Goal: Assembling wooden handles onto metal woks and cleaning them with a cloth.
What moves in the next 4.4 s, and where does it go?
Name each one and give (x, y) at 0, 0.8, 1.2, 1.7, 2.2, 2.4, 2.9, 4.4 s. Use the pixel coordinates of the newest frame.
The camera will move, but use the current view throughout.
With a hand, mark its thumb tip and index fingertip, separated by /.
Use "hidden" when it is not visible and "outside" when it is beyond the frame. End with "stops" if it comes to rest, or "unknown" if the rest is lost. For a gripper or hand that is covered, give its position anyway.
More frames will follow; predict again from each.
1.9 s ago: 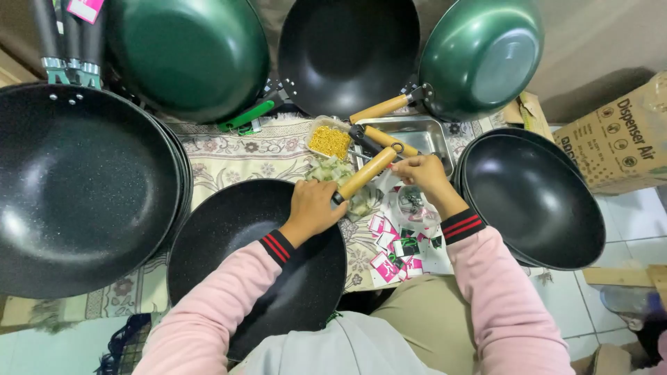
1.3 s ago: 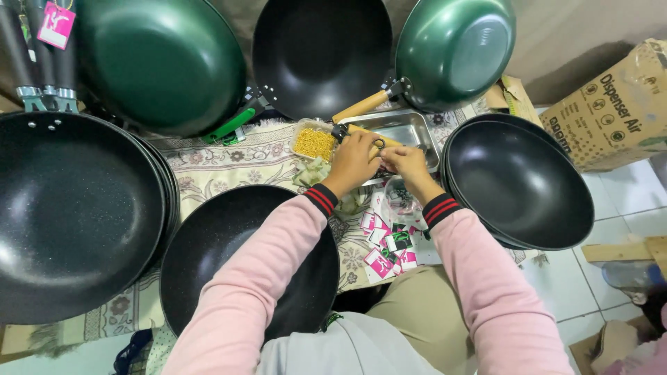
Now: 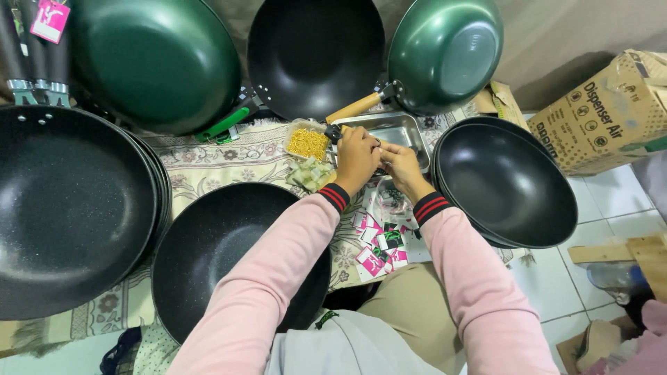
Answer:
left hand: (377, 150)/(377, 147) (375, 143)/(369, 147) (376, 140)/(373, 141) (372, 139)/(371, 138) (378, 142)/(374, 129) (378, 144)/(374, 130) (381, 146)/(378, 131) (378, 148)/(372, 134)
right hand: (375, 150)/(374, 146) (377, 149)/(374, 146) (385, 154)/(387, 153) (379, 149)/(377, 143) (378, 143)/(387, 138) (377, 146)/(384, 138) (383, 152)/(383, 141) (381, 150)/(385, 145)

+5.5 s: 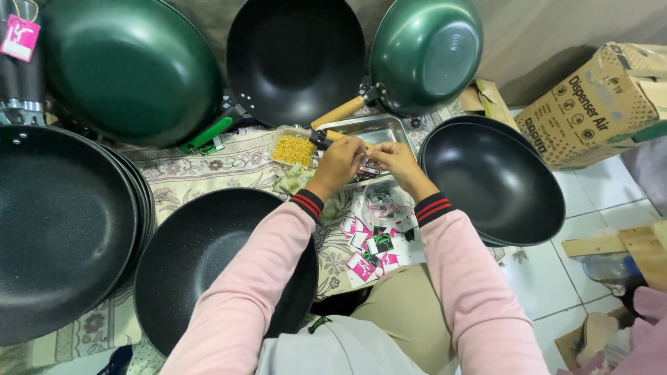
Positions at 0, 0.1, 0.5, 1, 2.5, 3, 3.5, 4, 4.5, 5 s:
left hand: (365, 153)/(361, 152) (366, 153)/(361, 152) (367, 152)/(362, 155) (372, 152)/(368, 154) (371, 152)/(365, 153) (371, 151)/(367, 149) (373, 152)/(371, 154) (375, 152)/(377, 153) (374, 150)/(367, 152) (363, 149)/(356, 138)

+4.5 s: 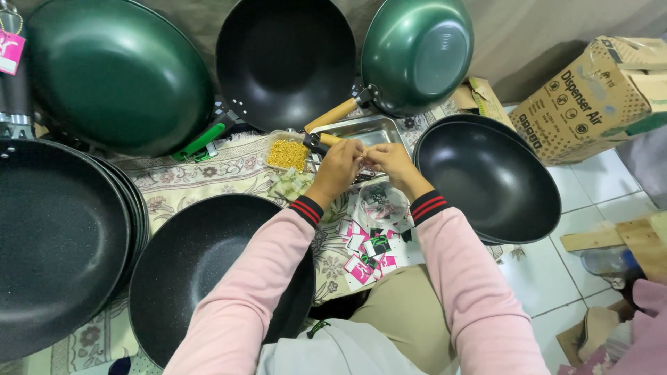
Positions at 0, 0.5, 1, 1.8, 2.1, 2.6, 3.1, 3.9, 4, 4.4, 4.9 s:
left hand: (366, 153)/(360, 156) (357, 152)/(349, 142) (362, 157)/(355, 141) (361, 156)/(361, 146) (364, 154)/(362, 148) (370, 154)/(367, 154) (370, 156)/(363, 152) (365, 157)/(356, 144) (363, 156)/(349, 140) (361, 145)/(353, 134) (363, 149)/(353, 136)

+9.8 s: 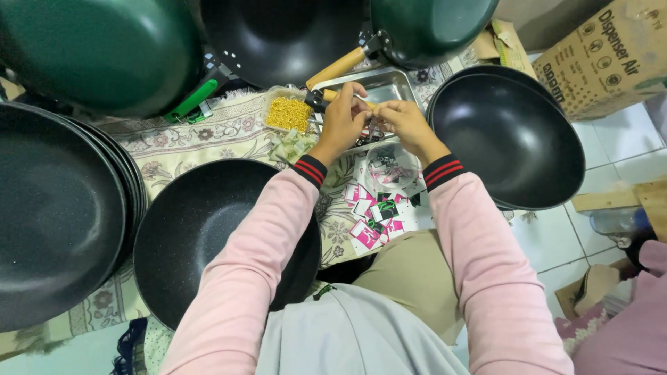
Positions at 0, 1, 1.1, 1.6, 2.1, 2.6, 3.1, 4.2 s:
black wok with wooden handle: (227, 244) (236, 247) (236, 247) (236, 247) (232, 244) (231, 237) (236, 236) (246, 238)
pale green cloth: (293, 148) (293, 148) (293, 148) (293, 148) (293, 148) (293, 148) (283, 154) (248, 168)
left hand: (370, 115)/(365, 97) (296, 132)/(291, 123) (296, 135)/(293, 125) (289, 132)/(287, 130) (327, 159)/(319, 154) (333, 182)/(332, 168) (334, 184)/(330, 190) (329, 172)/(311, 157)
right hand: (377, 113)/(371, 111) (337, 124)/(333, 121) (321, 132)/(318, 129) (301, 126)/(303, 127) (356, 147)/(353, 128) (359, 134)/(364, 128) (299, 159)/(284, 147) (321, 145)/(307, 130)

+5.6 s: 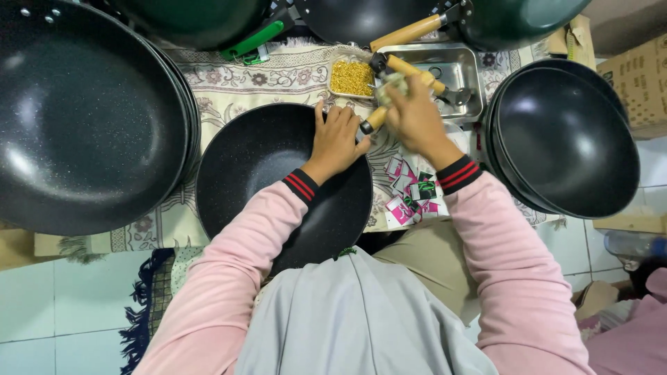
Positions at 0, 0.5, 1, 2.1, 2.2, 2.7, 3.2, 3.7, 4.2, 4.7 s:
black wok with wooden handle: (285, 189) (285, 187) (284, 185) (290, 179) (303, 172) (318, 149) (320, 152) (323, 150) (323, 148) (318, 150)
pale green cloth: (396, 92) (418, 62) (417, 67) (374, 122) (388, 119) (392, 128) (333, 163) (298, 66) (273, 198) (307, 88)
left hand: (368, 135)/(356, 123) (368, 134)/(356, 123) (366, 133)/(356, 123) (372, 130)/(356, 122) (368, 123)/(354, 101) (302, 106)/(292, 62) (293, 96)/(293, 65) (287, 79)/(284, 62) stops
right hand: (391, 108)/(384, 86) (422, 84)/(420, 65) (425, 80)/(415, 63) (391, 124)/(379, 112) (405, 121)/(395, 109) (394, 128)/(385, 89) (334, 162)/(328, 155) (332, 85)/(322, 70) (286, 191)/(276, 174) (330, 102)/(323, 92)

